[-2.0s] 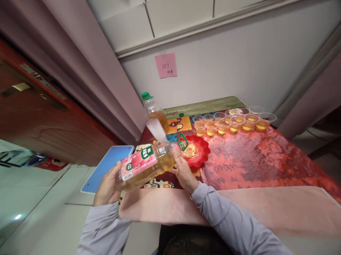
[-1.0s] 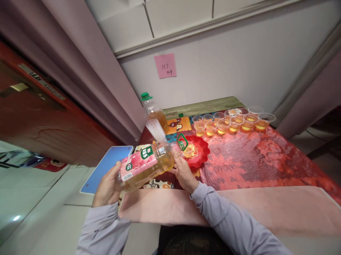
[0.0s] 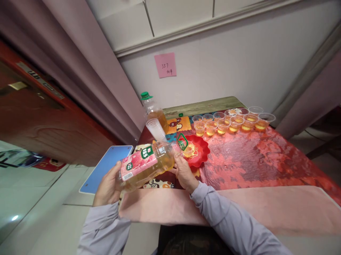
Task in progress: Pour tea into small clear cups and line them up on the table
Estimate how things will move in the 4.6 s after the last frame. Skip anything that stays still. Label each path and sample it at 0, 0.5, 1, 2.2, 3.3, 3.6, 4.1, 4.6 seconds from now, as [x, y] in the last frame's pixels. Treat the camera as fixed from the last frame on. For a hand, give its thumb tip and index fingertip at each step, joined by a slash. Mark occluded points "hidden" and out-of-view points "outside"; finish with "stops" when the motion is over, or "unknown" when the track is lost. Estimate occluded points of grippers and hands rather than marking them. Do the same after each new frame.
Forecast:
open tea bottle with pink label: [149, 163] [150, 162] [146, 162] hidden [142, 164] [141, 164] [140, 164] [145, 161]
small clear plastic cup: [189, 150] [189, 150] [189, 150] [188, 148] [278, 130] [272, 128] [273, 130] [272, 132]
left hand: [124, 161]/[127, 160] [126, 163]/[130, 160] [129, 169]/[136, 164] unknown
right hand: [175, 153]/[168, 151] [174, 153]/[170, 149] [154, 156]/[156, 150] [184, 154]/[187, 141] [273, 127]/[288, 128] [267, 126]/[282, 125] [265, 125]/[282, 126] [220, 114]/[220, 111]

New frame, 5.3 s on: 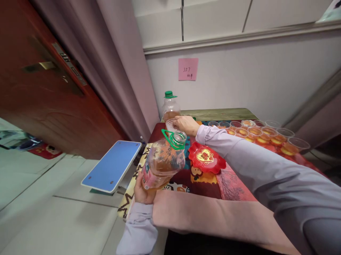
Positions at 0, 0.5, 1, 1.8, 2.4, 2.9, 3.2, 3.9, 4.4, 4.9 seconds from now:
open tea bottle with pink label: [163, 161] [162, 162] [162, 161] [160, 161] [161, 161] [172, 160] [177, 158] [170, 161] [173, 160] [174, 160]
small clear plastic cup: [172, 126] [172, 122] [203, 139] [209, 151] stops
right hand: [174, 126]/[175, 128] [175, 126]/[176, 124] [208, 140]/[207, 142] [212, 155]/[213, 141] [209, 155]/[217, 139] [194, 160]/[194, 144] [197, 155]/[195, 144] [200, 157]/[193, 148] stops

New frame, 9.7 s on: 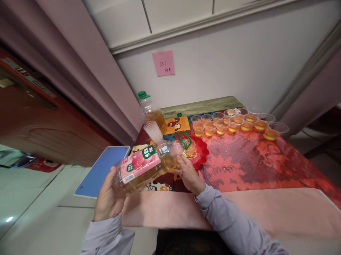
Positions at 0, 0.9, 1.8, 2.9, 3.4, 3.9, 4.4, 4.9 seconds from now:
small clear plastic cup: [189, 147] [189, 147] [189, 147] [188, 148] [186, 149] [231, 132] [256, 129] [257, 130]
left hand: [119, 163]/[129, 161] [119, 164]/[128, 161] [126, 170]/[136, 163] [128, 174]/[134, 166] [127, 174]/[133, 164] stops
right hand: [177, 155]/[171, 154] [177, 155]/[171, 154] [167, 160]/[169, 147] [184, 151]/[189, 139] [183, 152]/[188, 141] [224, 133]/[232, 127] [250, 127]/[259, 126] [252, 127]/[261, 125]

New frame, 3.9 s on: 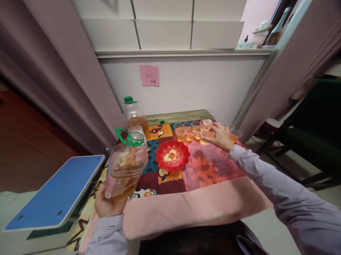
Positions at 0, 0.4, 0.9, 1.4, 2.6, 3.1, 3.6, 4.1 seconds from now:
small clear plastic cup: [207, 137] [223, 136] [224, 136] stops
small clear plastic cup: hidden hidden hidden hidden [144, 131] [139, 130] [164, 142] [173, 153]
right hand: [201, 138]/[208, 133] [219, 134]/[226, 133] [221, 134]/[227, 133] [218, 130]/[223, 127] [144, 134]/[144, 134] [140, 134]/[140, 134] [167, 141]/[167, 144] [178, 155]/[175, 148]

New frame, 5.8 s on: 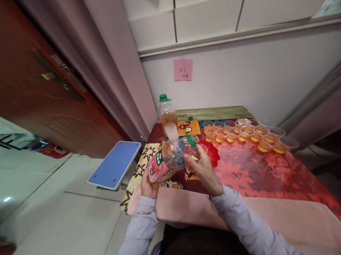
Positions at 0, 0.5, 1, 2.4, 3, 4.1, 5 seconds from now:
open tea bottle with pink label: [169, 158] [166, 156] [163, 162] [166, 158] stops
left hand: [146, 167]/[152, 161] [138, 163]/[143, 158] [139, 164]/[139, 161] [145, 155]/[143, 153] [146, 154]/[144, 153] stops
right hand: [184, 154]/[186, 143] [188, 150]/[186, 146] [188, 153]/[184, 154] [193, 150]/[187, 151] stops

